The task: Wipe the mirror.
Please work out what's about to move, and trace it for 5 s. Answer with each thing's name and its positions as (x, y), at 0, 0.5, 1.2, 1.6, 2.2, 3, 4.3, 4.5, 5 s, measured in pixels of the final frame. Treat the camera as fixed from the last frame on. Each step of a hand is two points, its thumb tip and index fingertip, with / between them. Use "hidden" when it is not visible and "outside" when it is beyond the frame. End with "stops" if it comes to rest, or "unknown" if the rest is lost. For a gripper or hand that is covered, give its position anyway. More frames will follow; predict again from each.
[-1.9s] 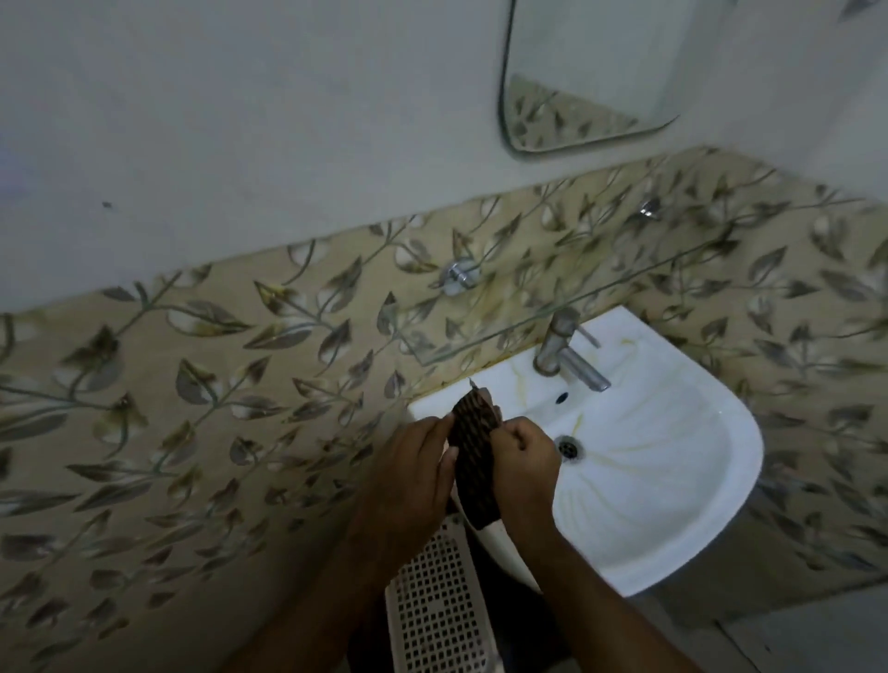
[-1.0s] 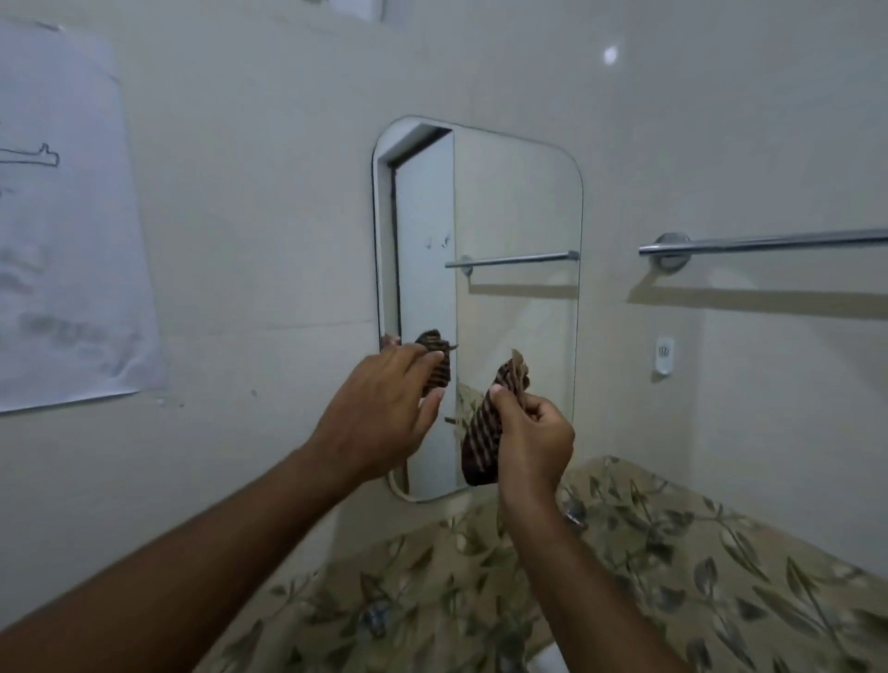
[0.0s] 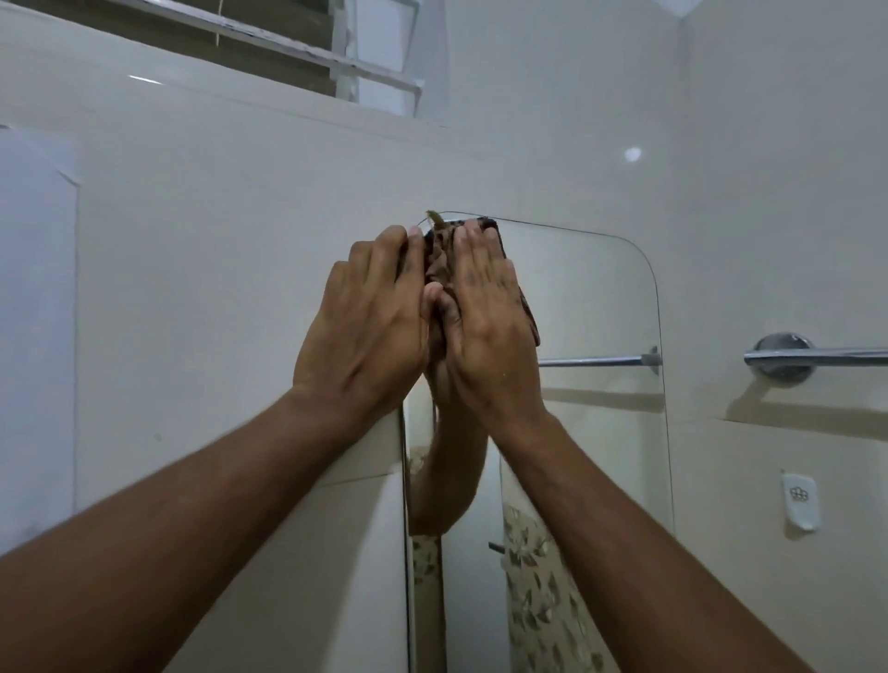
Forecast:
brown checked cloth: (465, 264) (467, 261) (504, 243) (487, 258) (499, 259) (558, 258) (449, 274) (444, 393) (450, 328)
left hand: (424, 280)/(404, 232) (434, 284)/(402, 233) (398, 293)/(398, 227) (399, 292)/(402, 225) (415, 294)/(426, 229) (410, 294)/(422, 228) (382, 284)/(403, 241) (382, 294)/(397, 258) (393, 290)/(407, 246)
right hand: (452, 288)/(469, 234) (458, 290)/(468, 236) (504, 260)/(522, 210) (487, 283)/(498, 230) (500, 280)/(509, 228) (556, 273)/(572, 233) (453, 298)/(458, 243) (433, 421)/(423, 368) (437, 364)/(435, 306)

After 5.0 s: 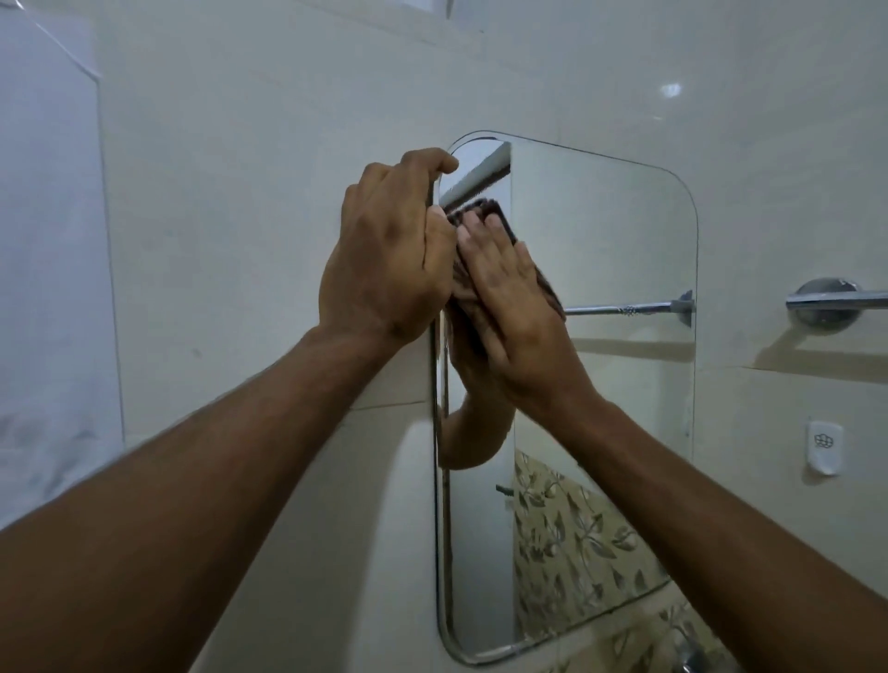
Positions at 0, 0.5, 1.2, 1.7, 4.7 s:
brown checked cloth: (486, 257) (484, 225) (516, 258) (544, 277) (648, 318)
left hand: (431, 209)/(445, 163) (446, 203)/(453, 176) (494, 261)/(491, 225) (525, 324)/(526, 247) (537, 370)/(533, 288)
right hand: (471, 294)/(471, 233) (479, 257)/(481, 199) (496, 298)/(498, 244) (539, 309)/(553, 252) (651, 324)/(687, 287)

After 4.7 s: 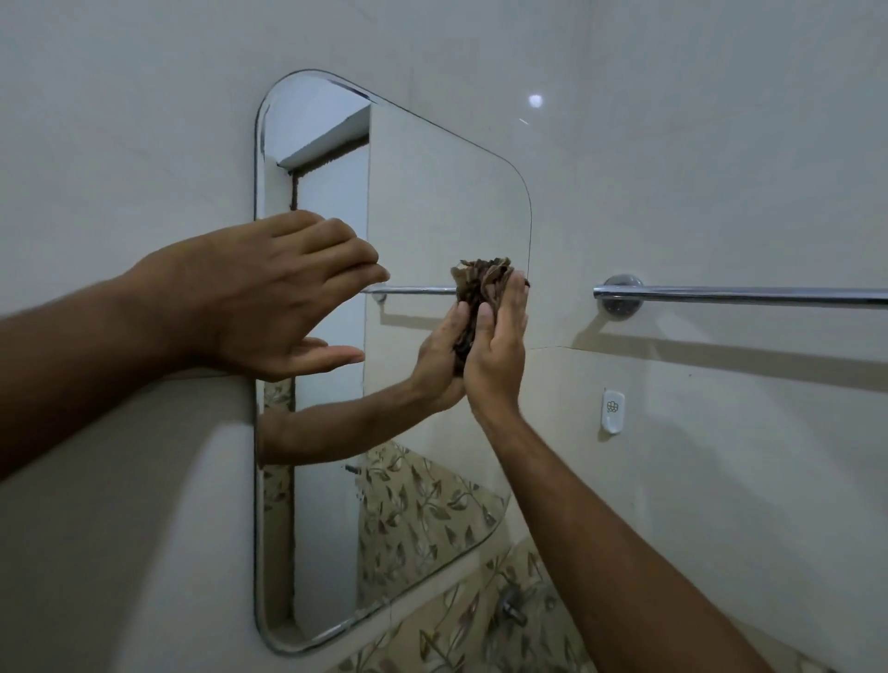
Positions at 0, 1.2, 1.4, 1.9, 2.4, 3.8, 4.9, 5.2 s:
brown checked cloth: (488, 298) (424, 299) (379, 303) (318, 371) (330, 369) (348, 440) (351, 463) (374, 507)
left hand: (370, 341)/(375, 256) (352, 278)/(342, 260) (311, 249)/(314, 257) (300, 299)/(290, 309) (305, 352)/(285, 346) (278, 428)/(277, 390) (289, 476)/(295, 438) (285, 478)/(287, 445)
right hand: (490, 304)/(521, 272) (421, 317)/(449, 272) (372, 328)/(404, 275) (292, 413)/(322, 345) (282, 419)/(322, 350) (325, 473)/(375, 416) (335, 492)/(383, 440) (358, 528)/(406, 480)

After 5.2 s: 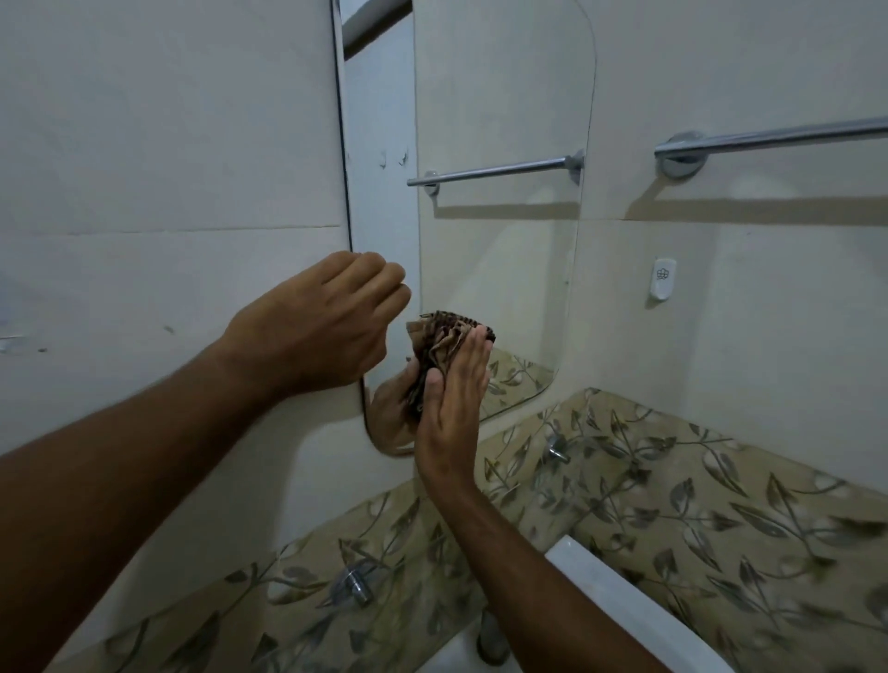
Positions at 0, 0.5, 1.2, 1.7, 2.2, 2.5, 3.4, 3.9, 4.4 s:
brown checked cloth: (452, 350) (416, 371) (456, 358) (548, 336) (547, 335) (551, 269) (568, 158) (556, 31) outside
left hand: (387, 313)/(381, 293) (389, 328)/(388, 312) (386, 336)/(387, 315) (394, 331)/(386, 321) (385, 319)/(385, 315) (390, 339)/(396, 306) (388, 314)/(389, 272) (390, 315)/(393, 268) (375, 287)/(374, 259)
right hand: (440, 366)/(477, 328) (406, 393)/(442, 351) (440, 375)/(478, 340) (561, 330)/(583, 326) (561, 324)/(583, 322) (560, 262)/(586, 252) (582, 139)/(604, 135) outside (390, 0)/outside

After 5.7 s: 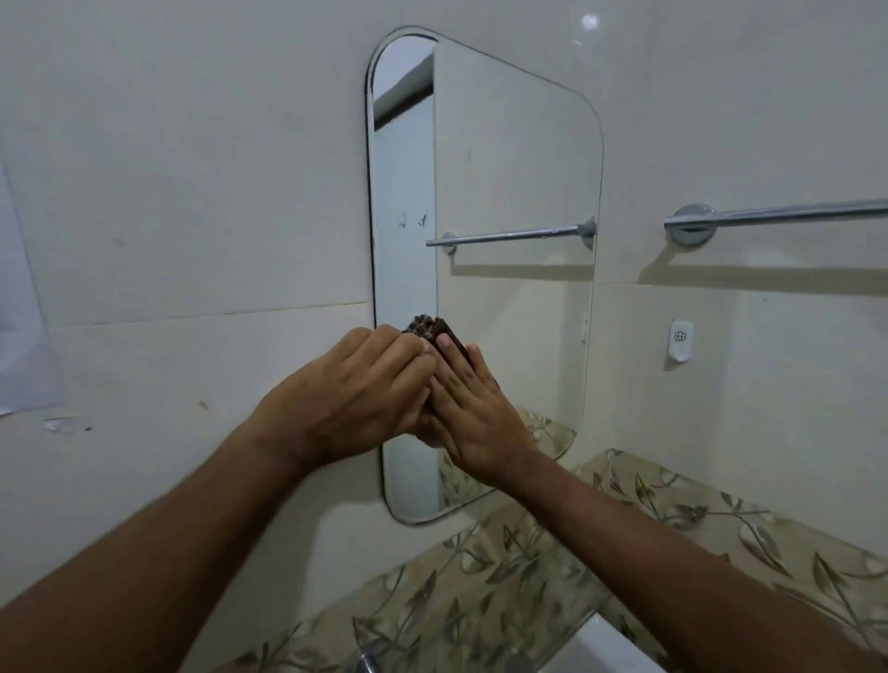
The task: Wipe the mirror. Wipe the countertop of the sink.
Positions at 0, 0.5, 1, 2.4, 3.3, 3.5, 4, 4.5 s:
brown checked cloth: (437, 340) (441, 368) (521, 389) (385, 512) outside outside outside outside
left hand: (424, 381)/(414, 360) (420, 403)/(414, 392) (384, 406)/(394, 405) (385, 405)/(394, 406) outside outside outside outside
right hand: (427, 401)/(423, 350) (424, 424)/(431, 369) (515, 409)/(544, 374) (386, 584)/(397, 501) outside outside outside outside/(393, 660)

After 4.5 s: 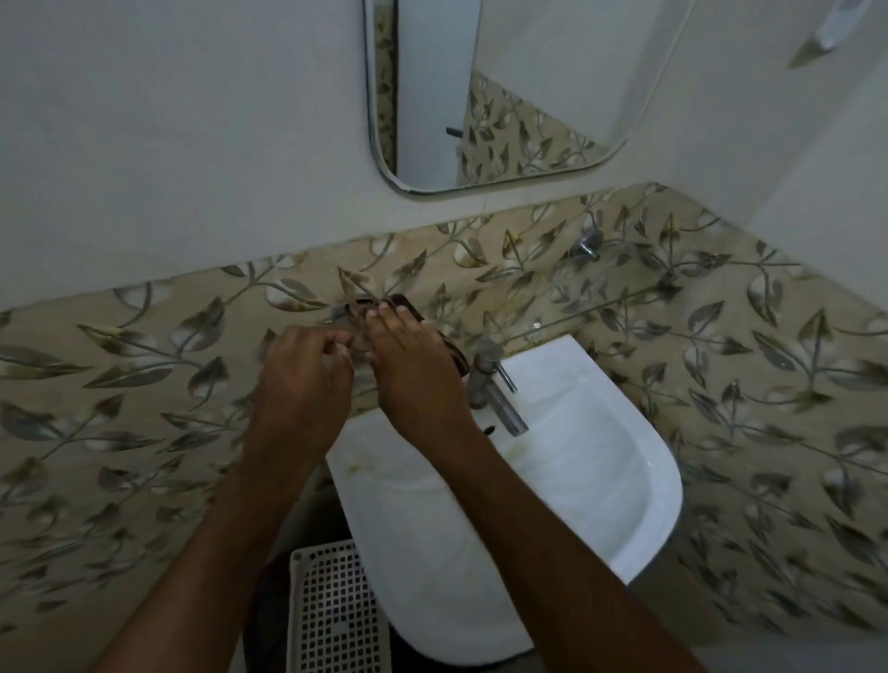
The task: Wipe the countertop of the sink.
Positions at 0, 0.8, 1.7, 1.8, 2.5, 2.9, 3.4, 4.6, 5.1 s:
brown checked cloth: (400, 327) (419, 318) (548, 269) (582, 257) (635, 249) (554, 270) (474, 290) (305, 378) (329, 466)
left hand: (335, 350)/(343, 340) (364, 323)/(374, 311) (479, 310)/(485, 311) (481, 315)/(490, 310) (496, 325)/(504, 311) (443, 305)/(454, 301) (372, 308)/(389, 308) (260, 355)/(277, 346) (294, 374)/(309, 367)
right hand: (376, 352)/(377, 312) (409, 345)/(401, 312) (551, 283)/(553, 258) (578, 269)/(584, 247) (619, 252)/(632, 239) (538, 290)/(550, 262) (478, 305)/(479, 275) (254, 434)/(262, 366) (312, 492)/(335, 436)

